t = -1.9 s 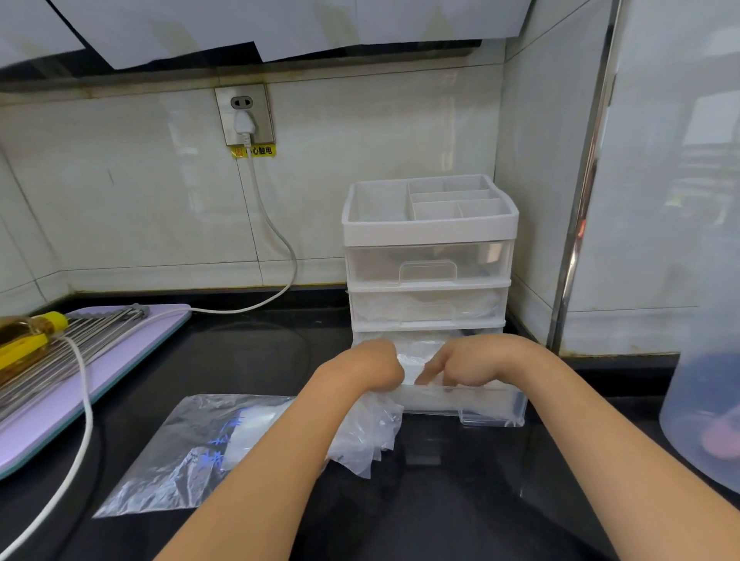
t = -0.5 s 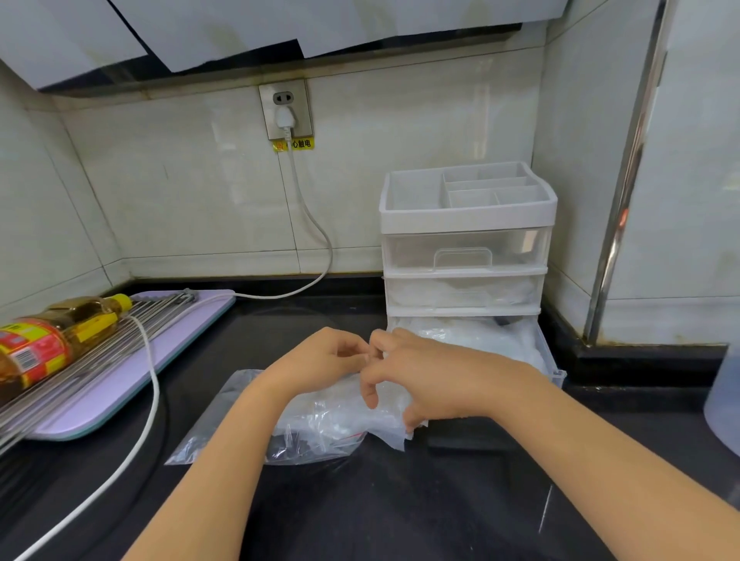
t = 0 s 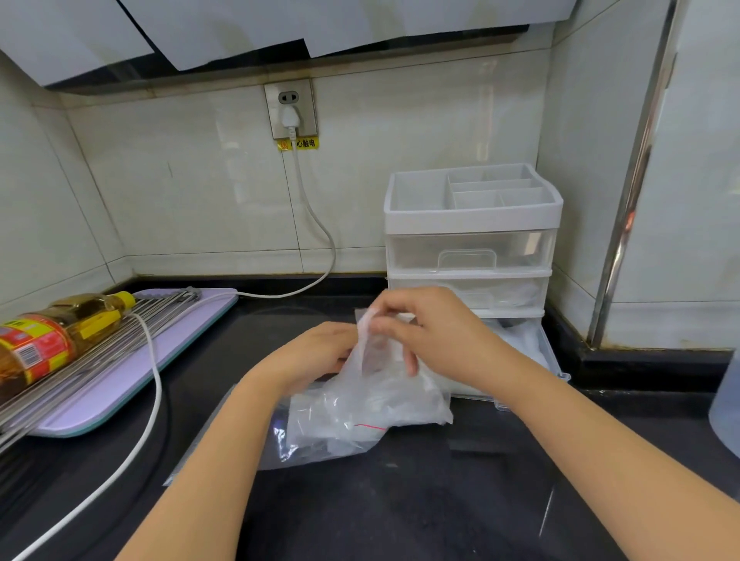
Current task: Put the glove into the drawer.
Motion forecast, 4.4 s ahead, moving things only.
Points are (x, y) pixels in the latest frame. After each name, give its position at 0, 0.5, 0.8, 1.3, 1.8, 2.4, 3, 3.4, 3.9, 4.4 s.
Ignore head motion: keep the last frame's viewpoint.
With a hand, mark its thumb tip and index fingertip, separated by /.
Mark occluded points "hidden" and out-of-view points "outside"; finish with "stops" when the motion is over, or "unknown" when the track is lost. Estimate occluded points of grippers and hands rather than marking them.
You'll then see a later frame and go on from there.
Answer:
clear plastic glove: (376, 353) (430, 301) (537, 251) (503, 279) (486, 302) (512, 336) (502, 343) (480, 345) (476, 347) (490, 355)
bunch of clear plastic gloves: (368, 407) (409, 406) stops
left hand: (375, 338)/(388, 356) (369, 279)/(398, 315) (417, 298)/(433, 317) (403, 264)/(399, 240) (513, 339)/(485, 301) (472, 344)/(483, 351) (460, 344)/(470, 356) (462, 354)/(475, 352) (435, 345)/(427, 347) (464, 337)/(480, 335)
right hand: (372, 321)/(366, 333) (480, 178)/(437, 246) (536, 181)/(516, 238) (509, 278)/(508, 303) (511, 315)/(498, 307) (531, 331)/(507, 322) (497, 315)/(484, 318) (481, 362)/(476, 368) (494, 357)/(495, 373) (492, 357)/(493, 364)

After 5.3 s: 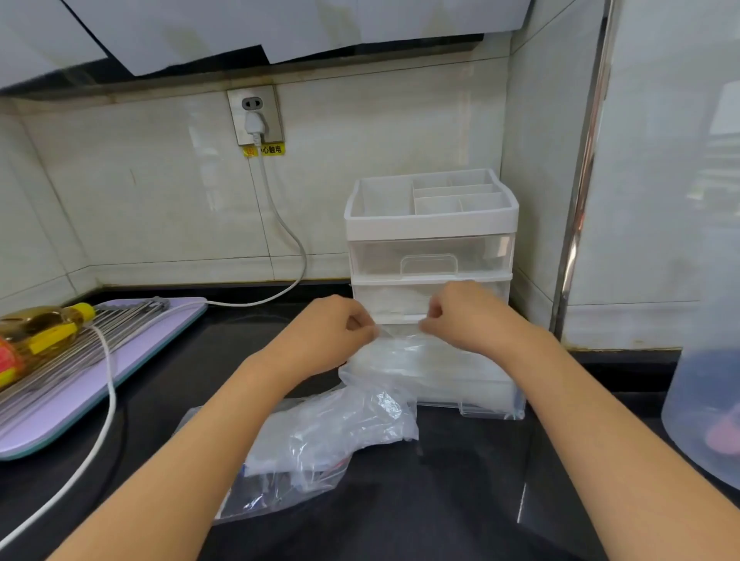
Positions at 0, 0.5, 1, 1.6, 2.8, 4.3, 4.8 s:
clear plastic glove: hidden (339, 414) (319, 361) (408, 285) (438, 351) (439, 356) (462, 366)
bunch of clear plastic gloves: (333, 428) (330, 436) (382, 427) (389, 437) stops
left hand: (379, 326)/(377, 329) (352, 426)/(344, 370) (327, 467)/(345, 422) (347, 289)/(391, 320) (396, 347)/(384, 339) (427, 368)/(403, 339) (405, 415)/(404, 385)
right hand: (425, 324)/(442, 333) (350, 415)/(388, 403) (341, 302)/(347, 317) (464, 221)/(457, 205) (485, 337)/(518, 322) (478, 349)/(477, 365) (456, 393)/(441, 376)

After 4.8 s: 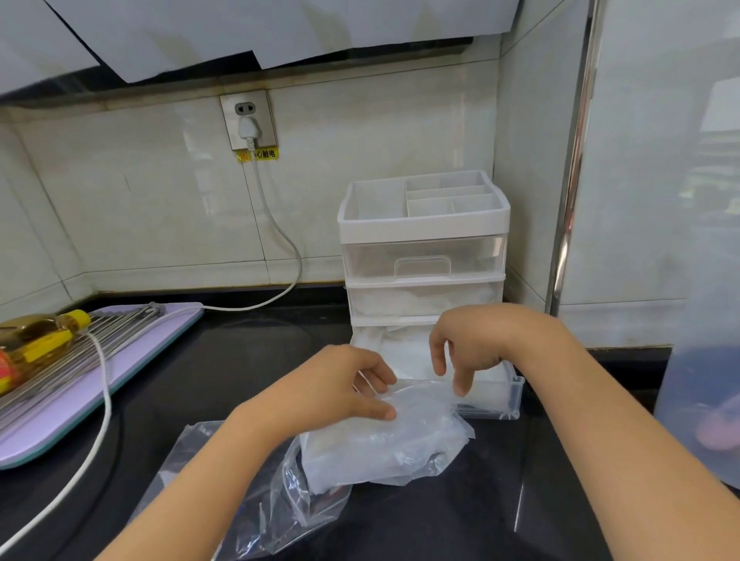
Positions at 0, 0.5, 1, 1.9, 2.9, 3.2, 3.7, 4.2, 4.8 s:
clear plastic glove: (391, 422) (379, 399) (375, 397) (277, 311) (447, 350) (454, 352) (430, 353) (429, 363) (428, 354)
left hand: (400, 416)/(400, 386) (387, 392)/(381, 380) (376, 372)/(374, 375) (271, 227)/(280, 226) (447, 323)/(449, 328) (436, 366)/(446, 362) (394, 334)/(402, 321) (441, 361)/(450, 364) (405, 350)/(395, 360)
right hand: (452, 393)/(436, 377) (386, 329)/(405, 349) (376, 317)/(402, 340) (390, 235)/(380, 279) (481, 343)/(476, 333) (480, 339)/(496, 325) (468, 355)/(464, 368) (442, 358)/(436, 362) (457, 369)/(455, 372)

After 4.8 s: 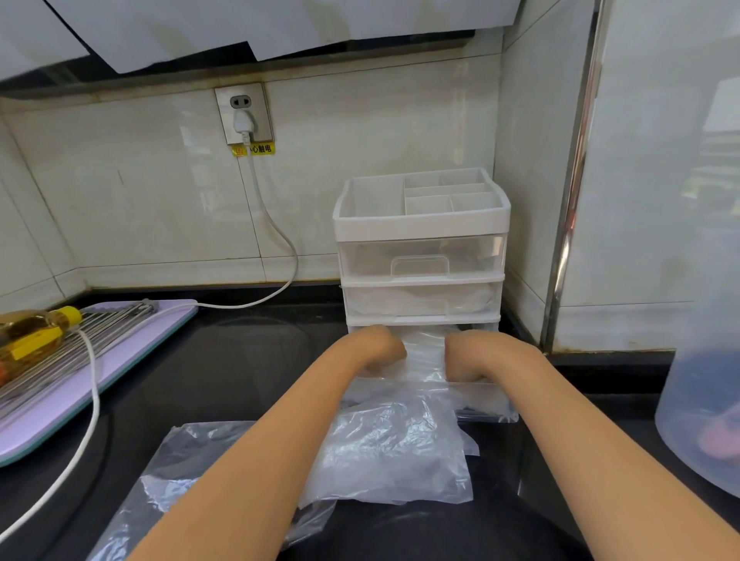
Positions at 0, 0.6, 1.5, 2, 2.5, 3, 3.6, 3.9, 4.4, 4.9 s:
clear plastic glove: hidden (390, 454) (255, 334) (345, 259) (437, 289) (461, 334) (444, 330) (412, 313) (440, 356) (421, 356)
clear plastic glove: hidden hidden (385, 435) (416, 466) stops
bunch of clear plastic gloves: (387, 451) (385, 463) (351, 459) (352, 468) stops
left hand: (402, 351)/(391, 361) (390, 411)/(383, 407) (253, 284)/(261, 288) (366, 224)/(370, 216) (405, 259)/(412, 258) (362, 249)/(428, 287) (385, 331)/(394, 329) (356, 290)/(341, 291) (430, 357)/(442, 353) (422, 358)/(431, 367)
right hand: (455, 371)/(452, 374) (438, 365)/(435, 358) (419, 406)/(410, 397) (422, 244)/(412, 244) (431, 252)/(457, 240) (442, 270)/(410, 206) (446, 254)/(430, 213) (452, 293)/(461, 272) (488, 325)/(481, 317) (440, 352)/(431, 349)

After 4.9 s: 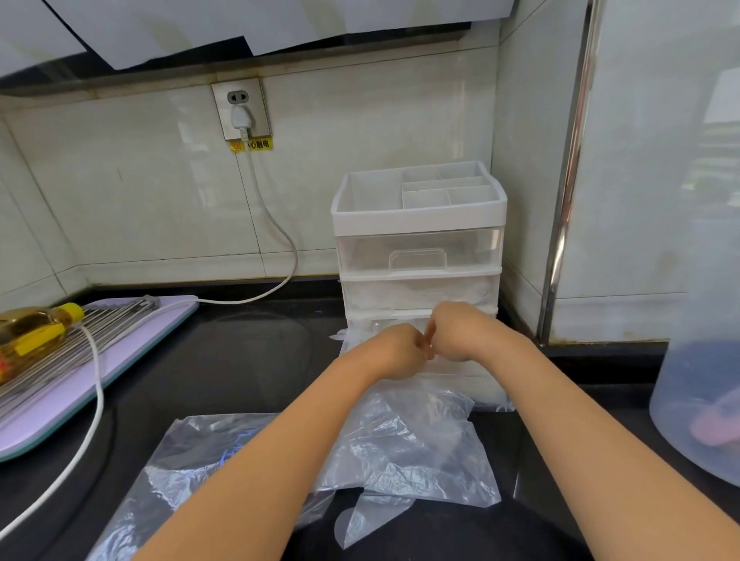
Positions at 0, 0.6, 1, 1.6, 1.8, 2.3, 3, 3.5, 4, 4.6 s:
clear plastic glove: (416, 347) (422, 351) (392, 370) (392, 370) (392, 370) (392, 370) (392, 370) hidden hidden hidden
clear plastic glove: (414, 451) (414, 451) (414, 451) (409, 454) (394, 440) (367, 334) (391, 285) (406, 345) (423, 347) (421, 351)
left hand: (421, 351)/(429, 360) (408, 368)/(391, 357) (408, 338)/(398, 330) (391, 439)/(379, 383) (380, 405)/(375, 389) (349, 308)/(331, 310) (356, 276)/(364, 274) (356, 289)/(340, 275) (447, 354)/(432, 363) (434, 364)/(429, 367)
right hand: (438, 345)/(429, 342) (452, 355)/(447, 355) (432, 335)/(434, 339) (430, 373)/(410, 374) (427, 377)/(407, 375) (397, 259)/(370, 301) (431, 262)/(423, 253) (454, 321)/(460, 312) (456, 311)/(467, 304) (449, 356)/(445, 364)

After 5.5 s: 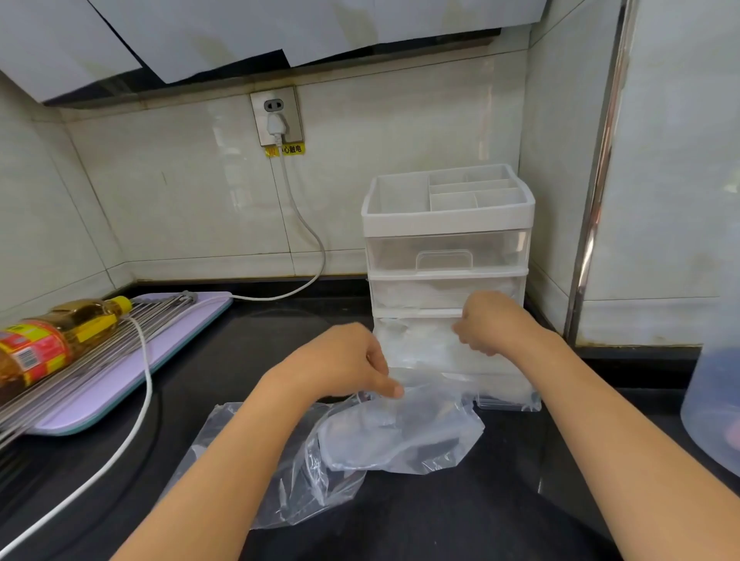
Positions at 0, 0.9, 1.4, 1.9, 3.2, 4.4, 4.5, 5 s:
clear plastic glove: (402, 422) (374, 343) (381, 330) (413, 353) (441, 346) (446, 352) (446, 351) (444, 357)
bunch of clear plastic gloves: (395, 436) (351, 379) (298, 399) (342, 468) stops
left hand: (406, 388)/(389, 380) (364, 362)/(378, 331) (340, 348)/(332, 356) (317, 290)/(335, 286) (429, 312)/(423, 306) (420, 337)/(412, 337) (414, 335)/(409, 340) (408, 312)/(406, 303)
right hand: (462, 325)/(468, 340) (399, 290)/(390, 297) (433, 236)/(423, 255) (406, 238)/(395, 244) (484, 346)/(457, 352) (488, 353)/(467, 358) (486, 350)/(485, 363) (442, 324)/(452, 338)

